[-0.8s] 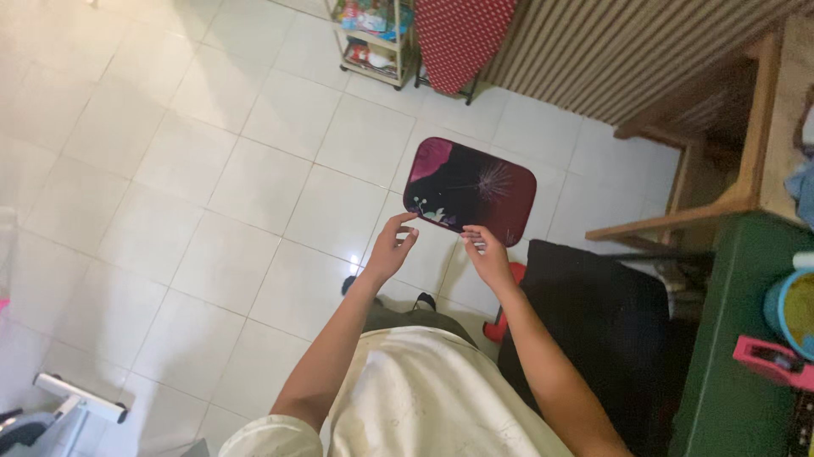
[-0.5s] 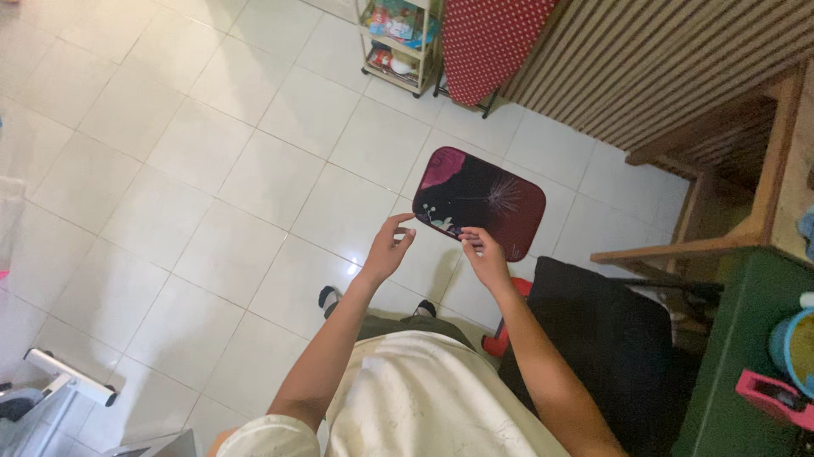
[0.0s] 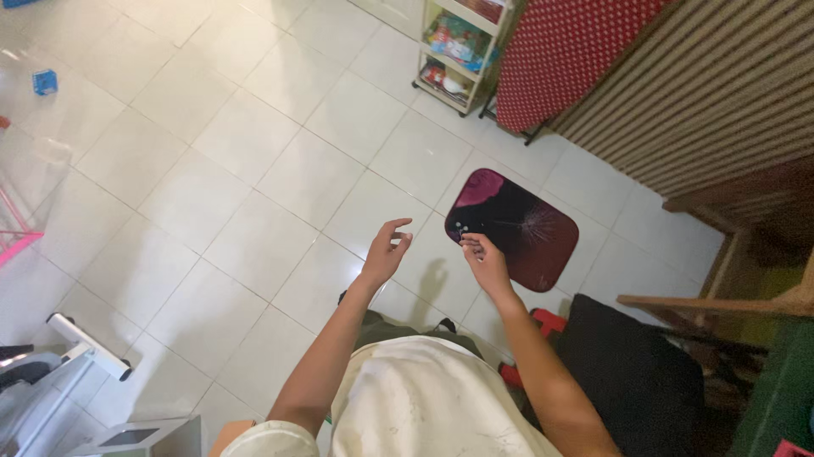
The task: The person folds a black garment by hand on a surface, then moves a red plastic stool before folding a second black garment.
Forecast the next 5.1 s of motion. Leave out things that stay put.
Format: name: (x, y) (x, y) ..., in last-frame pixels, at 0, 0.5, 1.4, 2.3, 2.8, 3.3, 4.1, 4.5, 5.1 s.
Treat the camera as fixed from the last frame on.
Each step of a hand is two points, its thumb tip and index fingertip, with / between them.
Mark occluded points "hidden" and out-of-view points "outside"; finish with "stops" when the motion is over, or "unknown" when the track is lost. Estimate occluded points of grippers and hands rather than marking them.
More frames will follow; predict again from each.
left hand: (410, 236)/(408, 222) (325, 205)/(326, 193) (222, 153)/(226, 146) (182, 72)/(186, 70) (170, 36)/(174, 37) (129, 4)/(138, 7) outside outside outside
right hand: (465, 247)/(465, 237) (389, 213)/(388, 203) (290, 149)/(289, 144) (243, 57)/(241, 55) (225, 17)/(223, 16) outside outside outside outside

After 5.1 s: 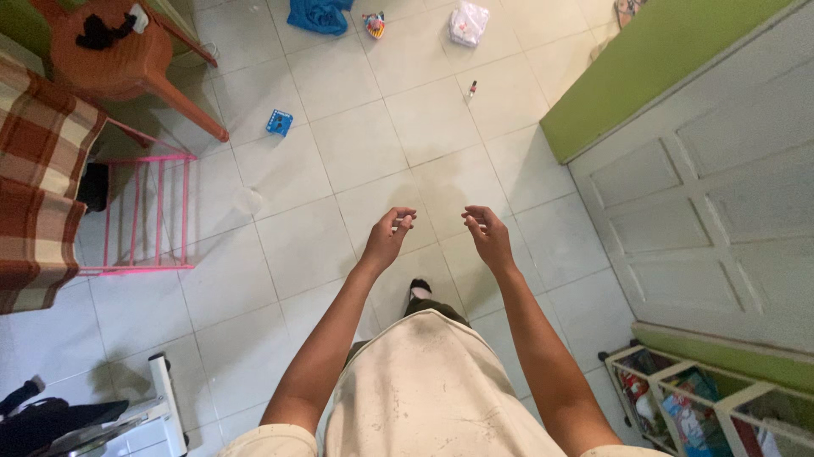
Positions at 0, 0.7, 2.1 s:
left hand: (410, 217)/(413, 213) (421, 168)/(425, 168) (416, 82)/(421, 85)
right hand: (468, 216)/(467, 209) (473, 174)/(472, 168) (469, 105)/(469, 100)

